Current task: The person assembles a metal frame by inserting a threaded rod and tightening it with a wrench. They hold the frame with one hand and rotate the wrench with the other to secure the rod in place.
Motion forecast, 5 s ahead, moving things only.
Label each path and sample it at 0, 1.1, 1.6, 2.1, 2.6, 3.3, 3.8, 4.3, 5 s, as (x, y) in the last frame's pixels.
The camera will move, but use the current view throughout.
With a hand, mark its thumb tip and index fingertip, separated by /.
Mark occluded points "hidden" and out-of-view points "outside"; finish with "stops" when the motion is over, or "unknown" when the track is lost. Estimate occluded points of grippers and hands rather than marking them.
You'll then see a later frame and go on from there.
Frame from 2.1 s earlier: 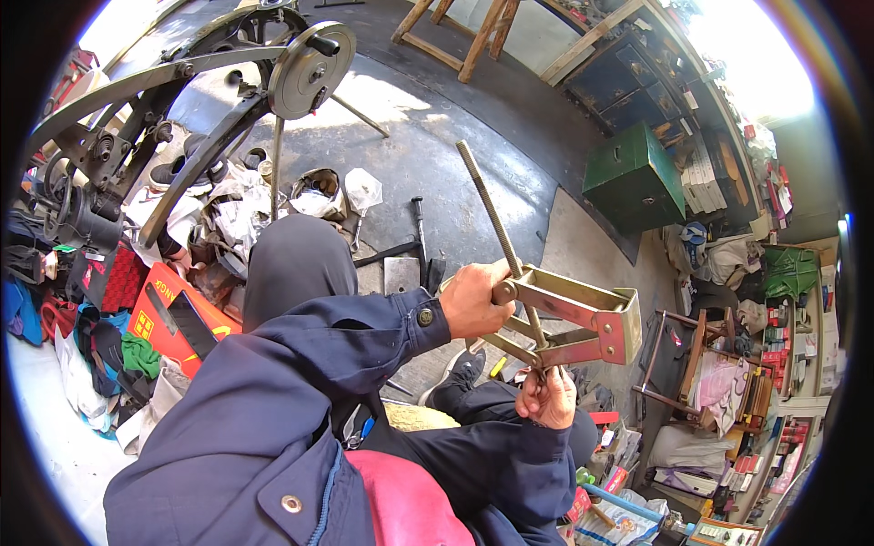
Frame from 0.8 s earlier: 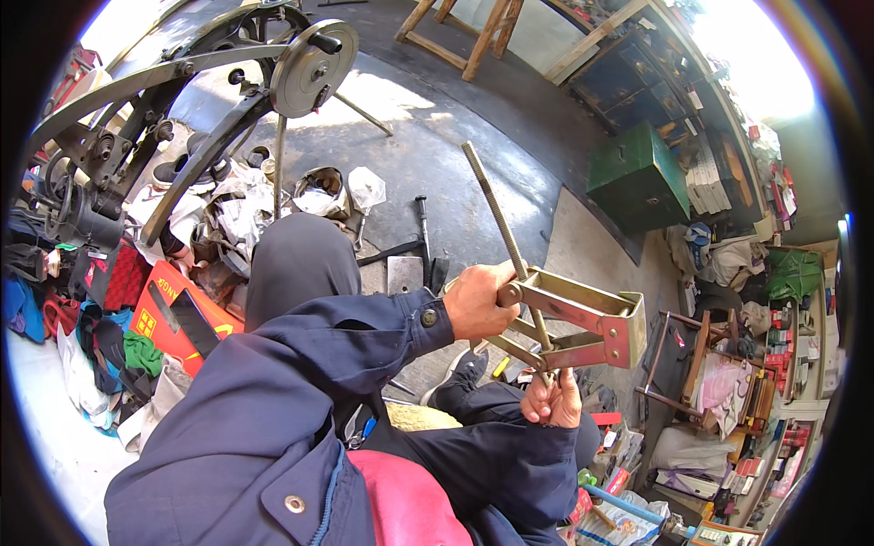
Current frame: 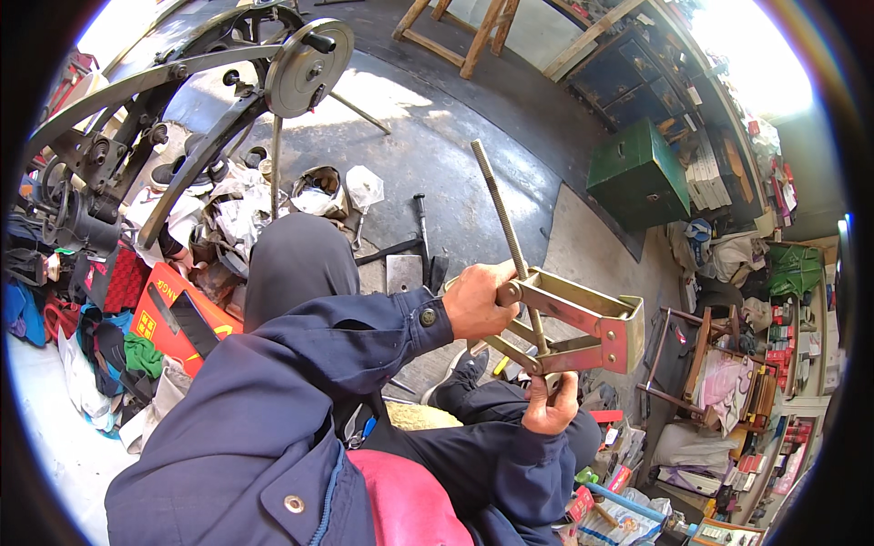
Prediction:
right hand: (535, 373)/(550, 361) (540, 378)/(556, 359) (538, 378)/(550, 361) (551, 382)/(542, 364) (564, 379)/(545, 366) (541, 379)/(547, 367) (546, 382)/(545, 367) (566, 376)/(531, 376) (580, 375)/(529, 381)

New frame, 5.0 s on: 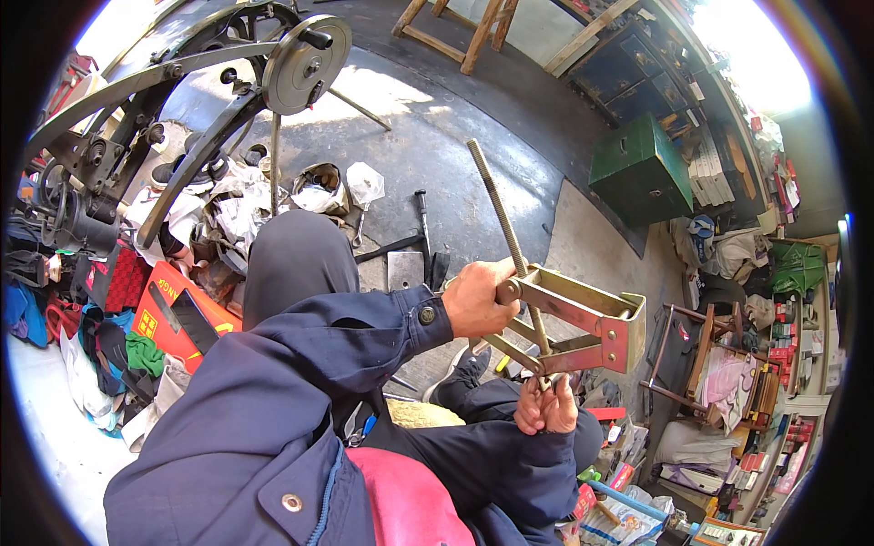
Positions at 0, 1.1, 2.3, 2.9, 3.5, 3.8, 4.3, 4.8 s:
right hand: (582, 373)/(530, 379) (571, 376)/(528, 381) (572, 379)/(538, 369) (552, 383)/(534, 377) (572, 375)/(529, 373) (563, 374)/(522, 380) (555, 376)/(534, 366) (536, 384)/(535, 369)

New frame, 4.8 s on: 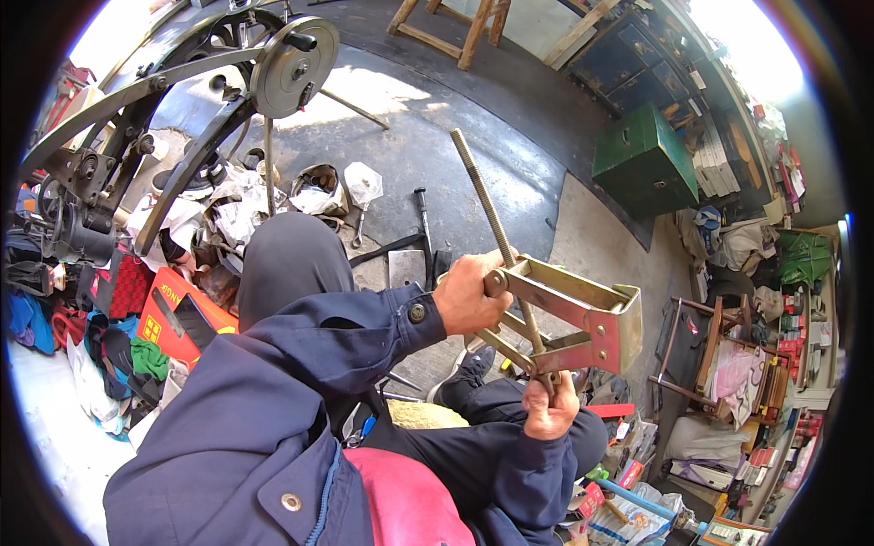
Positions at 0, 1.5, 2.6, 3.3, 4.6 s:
right hand: (537, 384)/(537, 368) (566, 381)/(535, 371) (527, 381)/(538, 367) (537, 385)/(541, 364) (565, 382)/(531, 374)

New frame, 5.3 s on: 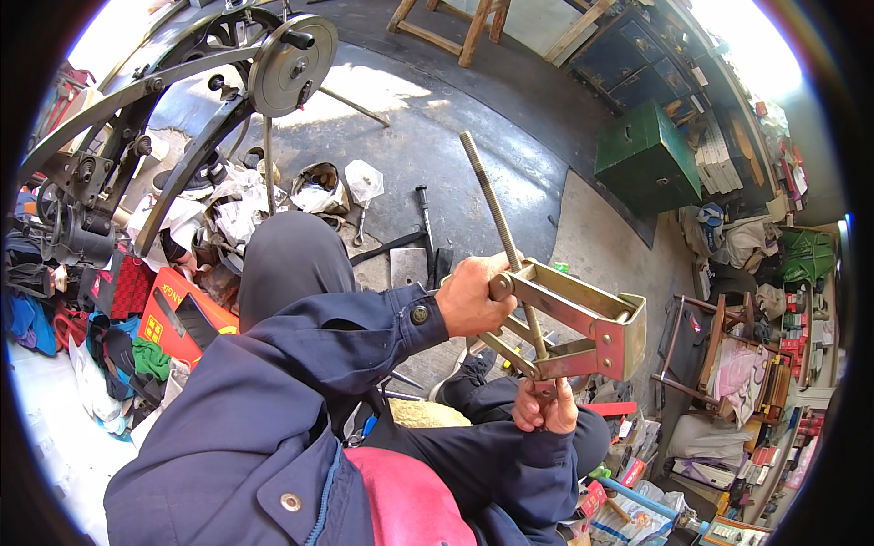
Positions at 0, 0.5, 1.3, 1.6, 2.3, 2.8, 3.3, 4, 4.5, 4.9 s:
metal scissor jack with threaded rod: (556, 311) (555, 310) (533, 301) (523, 294) (511, 286) (504, 266) (499, 259) (520, 285) (530, 282) (540, 300)
left hand: (510, 287)/(521, 274) (509, 284)/(520, 273) (488, 283)/(505, 272) (486, 274)/(500, 267) (484, 273)/(498, 261) (479, 261)/(490, 246) (479, 259)/(492, 248) (484, 270)/(505, 263) (486, 279)/(507, 266) (497, 287)/(512, 272)
right hand: (572, 377)/(525, 385) (542, 385)/(538, 371) (527, 378)/(528, 366) (542, 367)/(523, 358) (515, 366)/(541, 353) (530, 363)/(526, 357) (513, 365)/(533, 348) (541, 366)/(511, 371) (529, 374)/(537, 357) (531, 377)/(529, 366)

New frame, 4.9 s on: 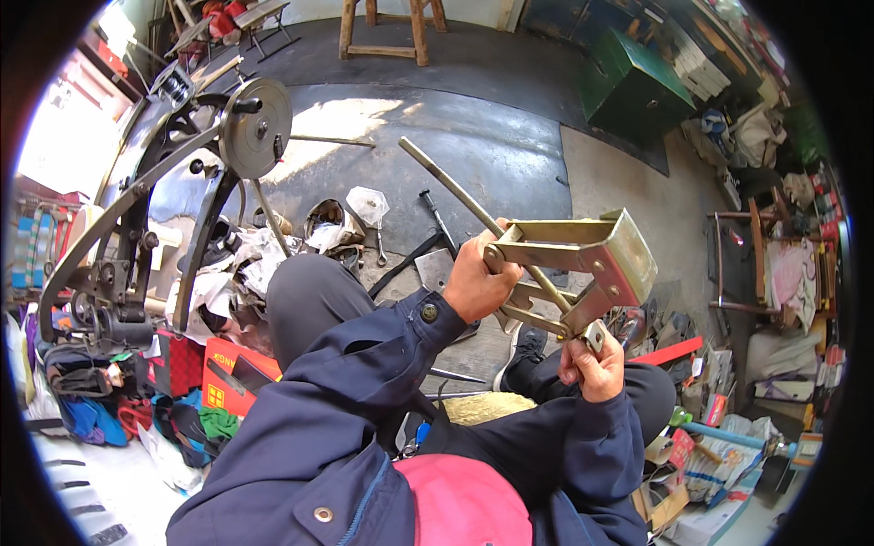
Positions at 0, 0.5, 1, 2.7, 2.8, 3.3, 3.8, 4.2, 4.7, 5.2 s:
metal scissor jack with threaded rod: (557, 262) (574, 262) (579, 260) (580, 262) (582, 262) (579, 262) stops
right hand: (572, 342)/(569, 331) (577, 352)/(585, 317) (623, 318)/(588, 359) (609, 336)/(574, 339) (616, 327)/(575, 344) (572, 349)/(595, 327) (613, 332)/(574, 341) (576, 347)/(590, 335) (626, 324)/(571, 351) (575, 357)/(570, 343)

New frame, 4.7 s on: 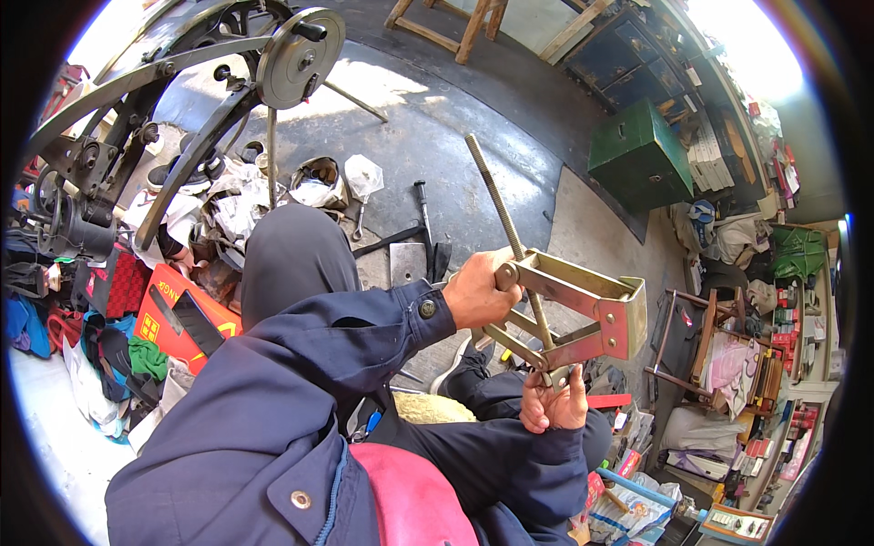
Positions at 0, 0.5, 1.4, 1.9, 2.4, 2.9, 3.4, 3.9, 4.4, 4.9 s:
right hand: (585, 365)/(530, 375) (534, 381)/(530, 368) (575, 367)/(535, 390) (536, 377)/(548, 365) (560, 378)/(534, 373) (570, 373)/(526, 378) (531, 383)/(543, 373) (574, 372)/(529, 386) (540, 385)/(541, 370) (573, 366)/(530, 390)

